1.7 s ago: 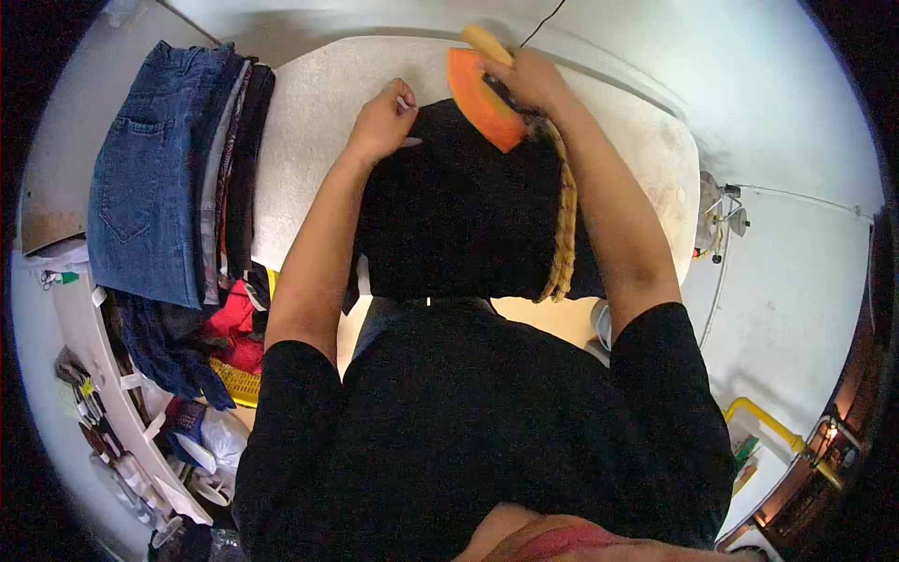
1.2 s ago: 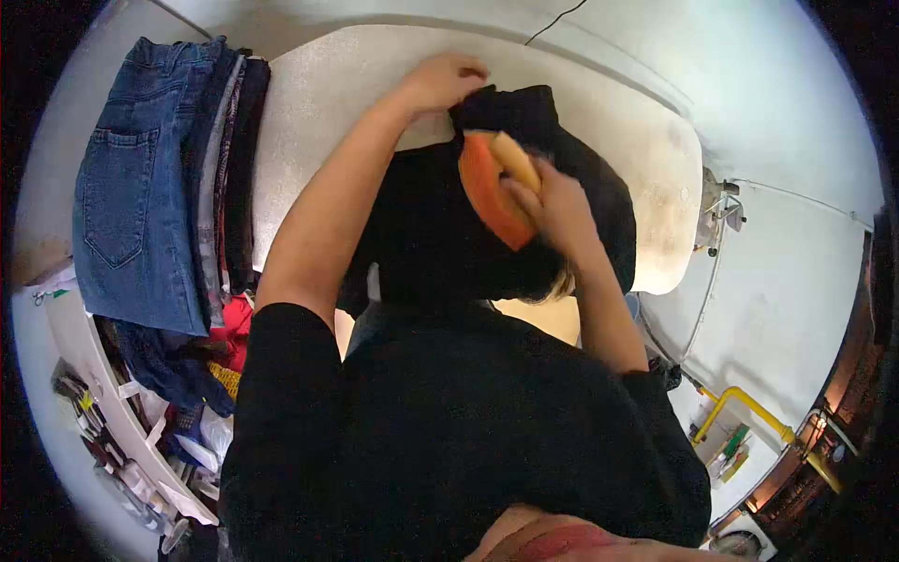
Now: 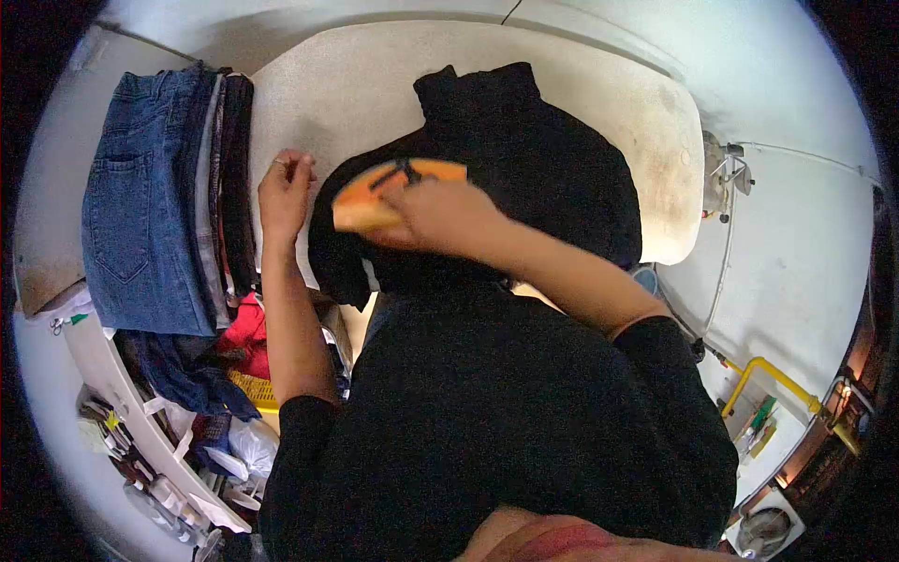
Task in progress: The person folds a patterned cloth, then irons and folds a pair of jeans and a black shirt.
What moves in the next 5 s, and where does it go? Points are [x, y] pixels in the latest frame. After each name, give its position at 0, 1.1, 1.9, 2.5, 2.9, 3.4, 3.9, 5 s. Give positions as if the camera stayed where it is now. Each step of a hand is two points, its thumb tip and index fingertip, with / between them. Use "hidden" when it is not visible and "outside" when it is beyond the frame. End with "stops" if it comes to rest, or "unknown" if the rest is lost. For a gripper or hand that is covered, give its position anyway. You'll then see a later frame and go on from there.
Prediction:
orange steam iron: [393, 194] [593, 121] [646, 112] [689, 155] stops
black long-sleeved shirt: [492, 176] [504, 188] [522, 185] [524, 191] [599, 214] [461, 239] [422, 144] [483, 121]
left hand: [308, 154]/[310, 161] [337, 149]/[336, 155] [359, 177]/[346, 167] [440, 86]/[416, 73] [598, 135]/[592, 119] [48, 258]/[55, 242] [342, 29]/[329, 24] [535, 137]/[548, 118]
right hand: [382, 230]/[392, 192] [598, 102]/[605, 101] [654, 88]/[658, 86] [599, 121]/[604, 102] [618, 157]/[616, 145] [608, 278]/[611, 263] [645, 170]/[635, 167] [644, 182]/[646, 187]

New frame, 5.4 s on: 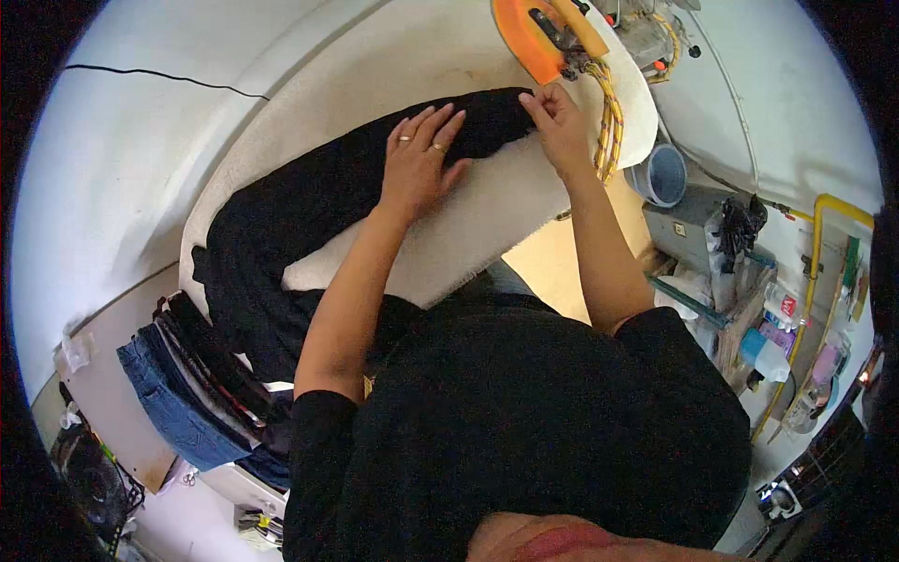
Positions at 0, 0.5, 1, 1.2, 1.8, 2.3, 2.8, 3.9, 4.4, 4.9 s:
orange steam iron: [545, 37] [545, 37] [545, 37] [545, 37] [469, 127] [370, 147] [252, 205] [330, 231] [417, 171] [607, 73]
black long-sleeved shirt: [288, 232] [292, 219] [284, 234] [264, 262] [250, 270] [270, 258] [265, 271] [277, 256] [290, 237] [285, 243]
left hand: [462, 156]/[461, 111] [494, 166]/[507, 123] [493, 165]/[506, 124] [462, 156]/[461, 109] [316, 134]/[309, 128] [242, 180]/[232, 174] [205, 195]/[198, 193] [221, 186]/[215, 177] [207, 203]/[204, 200] [199, 230]/[196, 229]
right hand: [521, 95]/[534, 102] [518, 108]/[527, 100] [521, 93]/[523, 82] [559, 43]/[568, 27] [479, 113]/[477, 69] [365, 143]/[373, 107] [233, 204]/[243, 166] [331, 224]/[355, 186] [416, 161]/[438, 128] [552, 52]/[558, 28]

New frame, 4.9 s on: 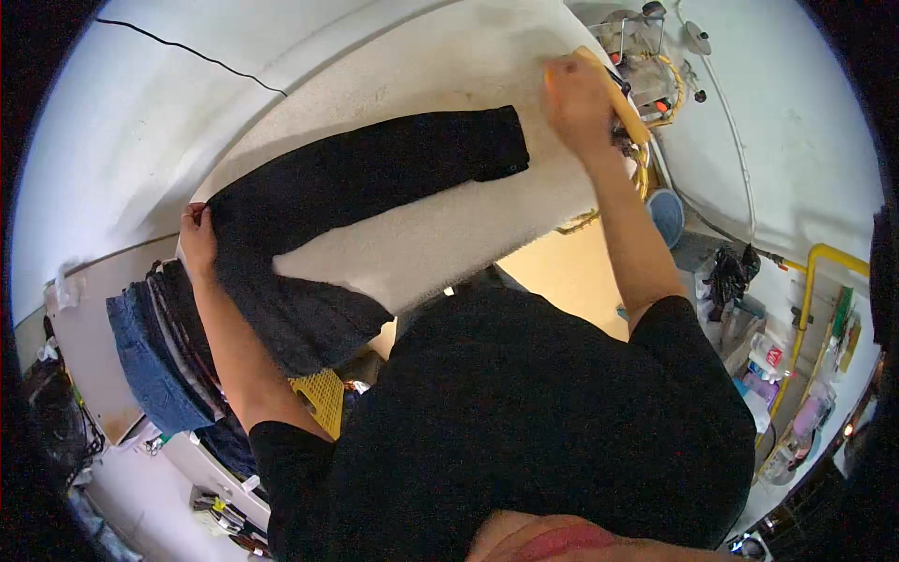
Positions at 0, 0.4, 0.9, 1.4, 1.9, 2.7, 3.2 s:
orange steam iron: [607, 98] [607, 98] [607, 98] [607, 98] [558, 123] [307, 246] [496, 186]
black long-sleeved shirt: [281, 232] [260, 268] [324, 262] [319, 266] [308, 277] [289, 296] [315, 272]
left hand: [205, 203]/[202, 202] [168, 279]/[167, 275] [256, 328]/[255, 331] stops
right hand: [547, 82]/[554, 59] [494, 79]/[493, 65] [512, 154]/[507, 141] [514, 115]/[517, 99] [556, 111]/[567, 85] [293, 251]/[301, 213] [497, 170]/[522, 159]

